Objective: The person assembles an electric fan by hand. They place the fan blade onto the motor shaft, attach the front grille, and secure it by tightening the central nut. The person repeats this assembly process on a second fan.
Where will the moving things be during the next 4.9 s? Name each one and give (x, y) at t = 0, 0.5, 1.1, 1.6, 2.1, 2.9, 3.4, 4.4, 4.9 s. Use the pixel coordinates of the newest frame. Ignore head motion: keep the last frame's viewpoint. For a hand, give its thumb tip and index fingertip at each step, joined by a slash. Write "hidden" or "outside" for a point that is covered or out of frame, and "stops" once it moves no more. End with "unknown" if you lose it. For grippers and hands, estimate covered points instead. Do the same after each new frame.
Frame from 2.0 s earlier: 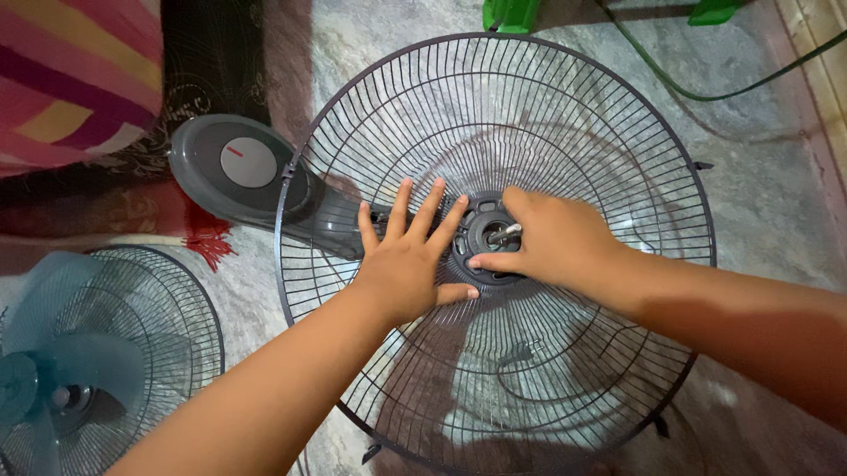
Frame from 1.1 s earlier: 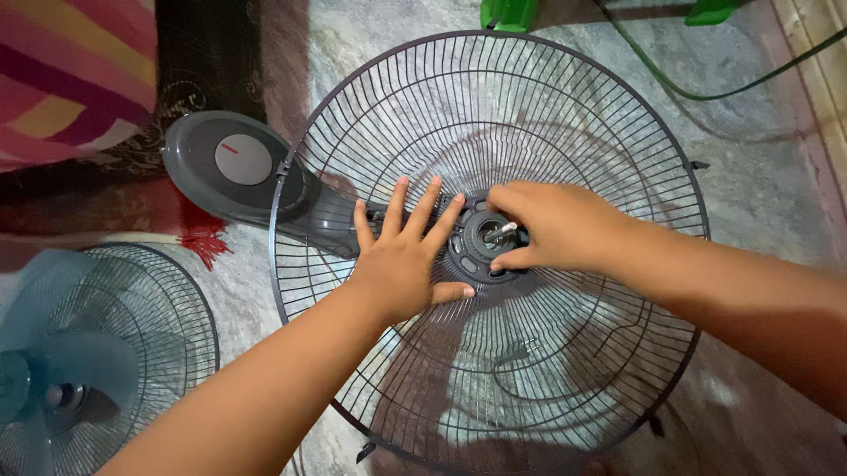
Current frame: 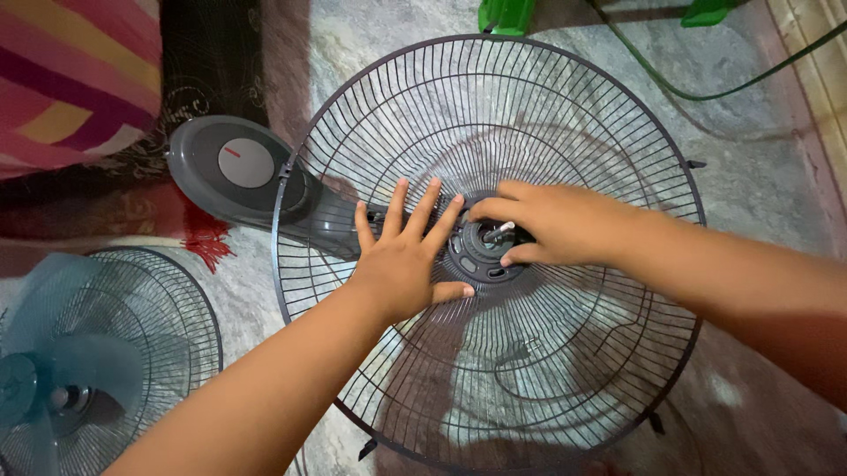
right hand: (504, 271)/(470, 219) (478, 268)/(508, 212) (517, 263)/(470, 218) (497, 270)/(509, 219) (500, 273)/(495, 211) (475, 265)/(506, 212) (522, 265)/(469, 220) (508, 275)/(499, 208) (490, 267)/(507, 218)

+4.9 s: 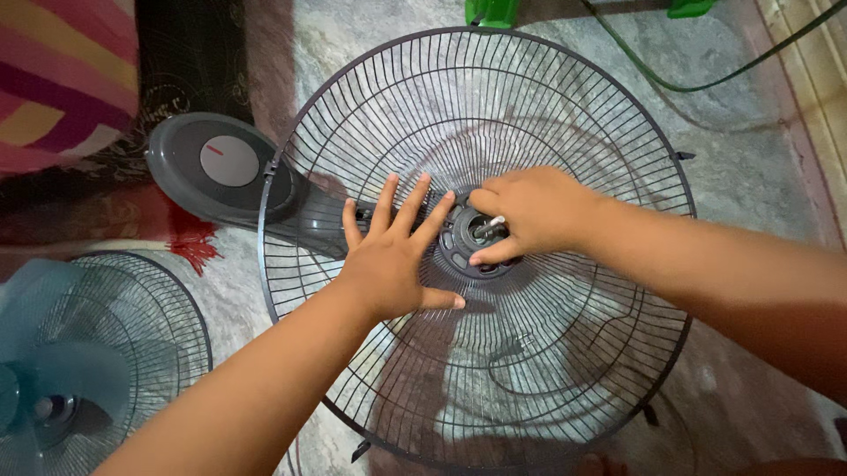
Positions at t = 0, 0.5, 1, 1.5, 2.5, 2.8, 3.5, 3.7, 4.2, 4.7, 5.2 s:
left hand: (456, 319)/(450, 197) (460, 315)/(451, 195) (458, 318)/(449, 198) (460, 318)/(451, 198) (461, 320)/(453, 199) (462, 321)/(453, 199) (465, 317)/(454, 199) (463, 318)/(452, 199) (463, 317)/(455, 199) (469, 307)/(454, 191) (470, 306)/(451, 192)
right hand: (477, 266)/(493, 216) (458, 247)/(509, 232) (496, 265)/(481, 207) (469, 262)/(506, 228) (487, 270)/(488, 219) (475, 267)/(502, 224) (467, 259)/(504, 222) (481, 271)/(495, 208) (482, 272)/(501, 216) (476, 264)/(500, 216) (472, 256)/(510, 219)

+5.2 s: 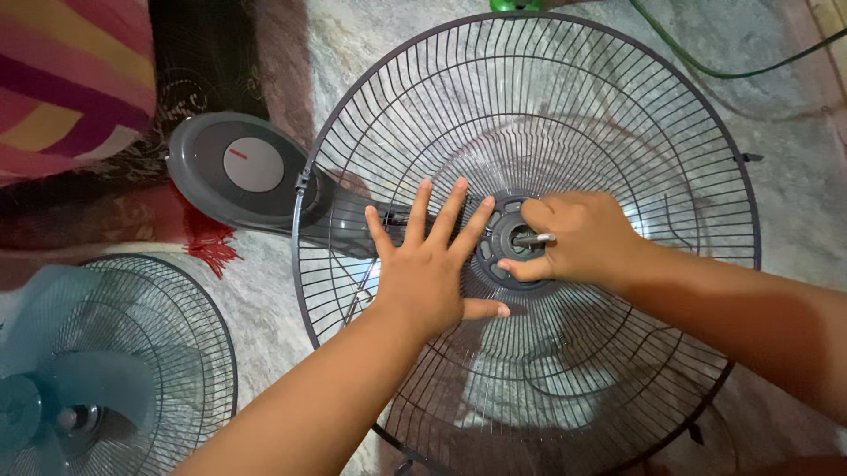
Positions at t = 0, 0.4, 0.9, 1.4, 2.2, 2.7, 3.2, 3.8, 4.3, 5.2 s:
dark gray plastic locking nut: (521, 241) (522, 241) (525, 235) (528, 237) (506, 227) (486, 214) stops
left hand: (504, 324)/(488, 202) (506, 323)/(489, 199) (512, 319)/(489, 196) (509, 320)/(488, 198) (495, 313)/(471, 194) (488, 306)/(460, 193) (485, 304)/(457, 198) (475, 299)/(442, 194) (452, 319)/(400, 211) (391, 309)/(312, 209)
right hand: (505, 270)/(548, 232) (502, 268)/(549, 236) (504, 258)/(556, 236) (501, 258)/(554, 238) (501, 271)/(540, 223) (512, 269)/(530, 225) (518, 271)/(542, 234) (507, 261)/(523, 188) (476, 279)/(484, 200) (413, 310)/(399, 215)

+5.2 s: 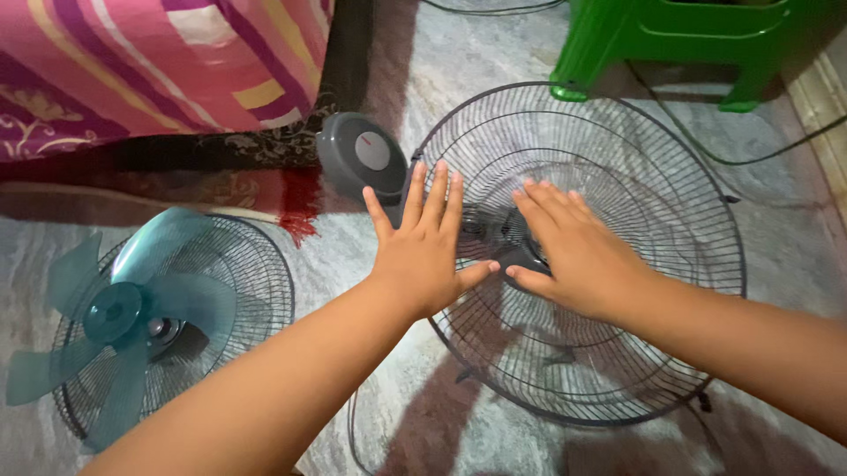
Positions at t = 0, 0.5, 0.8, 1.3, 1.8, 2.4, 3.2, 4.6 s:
translucent teal five-blade fan propeller: (115, 313) (115, 313) (115, 313) (115, 313) (115, 313) (115, 313) (115, 313) (90, 383)
left hand: (494, 270)/(451, 177) (443, 269)/(390, 185) (419, 266)/(359, 195) (370, 275)/(305, 220) (311, 292)/(238, 262) (205, 359)/(120, 367) (171, 403)/(90, 444) (139, 408)/(84, 437)
right hand: (513, 274)/(520, 192) (465, 274)/(462, 190) (437, 271)/(426, 189) (384, 283)/(355, 211) (331, 310)/(299, 245) (262, 346)/(224, 287) (206, 358)/(186, 302) (177, 333)/(202, 326)

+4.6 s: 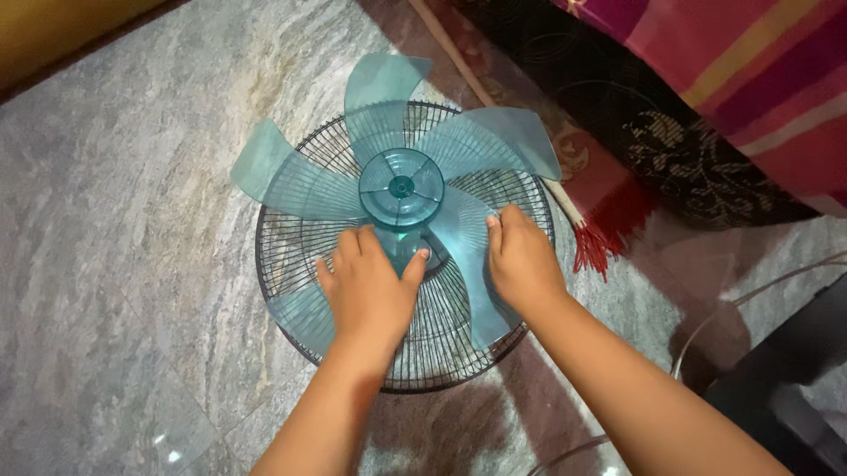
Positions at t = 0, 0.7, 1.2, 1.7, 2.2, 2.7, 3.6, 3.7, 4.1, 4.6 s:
translucent teal five-blade fan propeller: (401, 188) (447, 197) (502, 220) (559, 245) (619, 275) (682, 294) outside outside outside outside
left hand: (424, 254)/(366, 228) (467, 279)/(407, 246) (520, 323)/(458, 282) (584, 369)/(512, 304) (650, 444)/(578, 333) outside/(637, 362) outside outside outside outside
right hand: (491, 219)/(503, 229) (544, 249)/(552, 254) (614, 297)/(620, 308) (677, 345)/(681, 358) (759, 399)/(754, 410) (844, 449)/(841, 461) outside outside outside outside

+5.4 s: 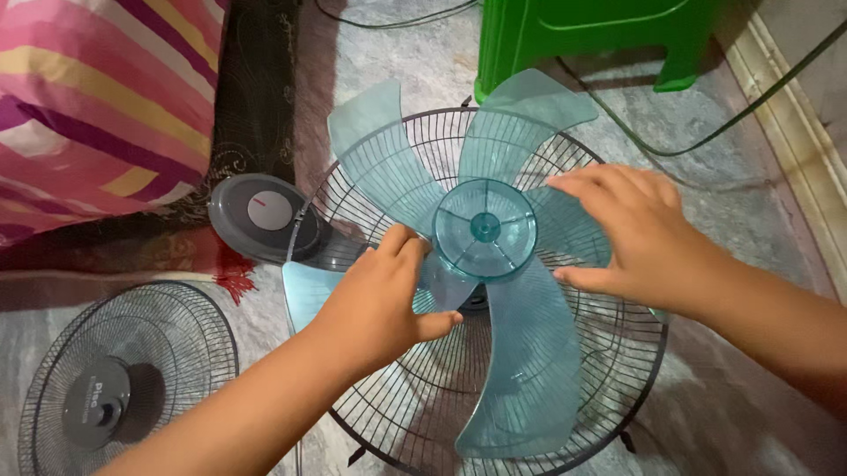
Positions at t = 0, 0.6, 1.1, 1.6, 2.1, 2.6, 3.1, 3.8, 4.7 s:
left hand: (453, 326)/(421, 248) (452, 326)/(425, 255) (449, 330)/(426, 256) (447, 329)/(425, 256) (447, 329)/(425, 255) (448, 325)/(427, 250) (444, 317)/(430, 246) (436, 316)/(430, 243) (458, 328)/(429, 250)
right hand: (563, 280)/(552, 187) (559, 288)/(551, 194) (562, 278)/(549, 199) (558, 279)/(546, 200) (554, 281)/(547, 201) (554, 282)/(549, 204) (555, 284)/(550, 203) (551, 286)/(552, 207) (557, 274)/(546, 197)

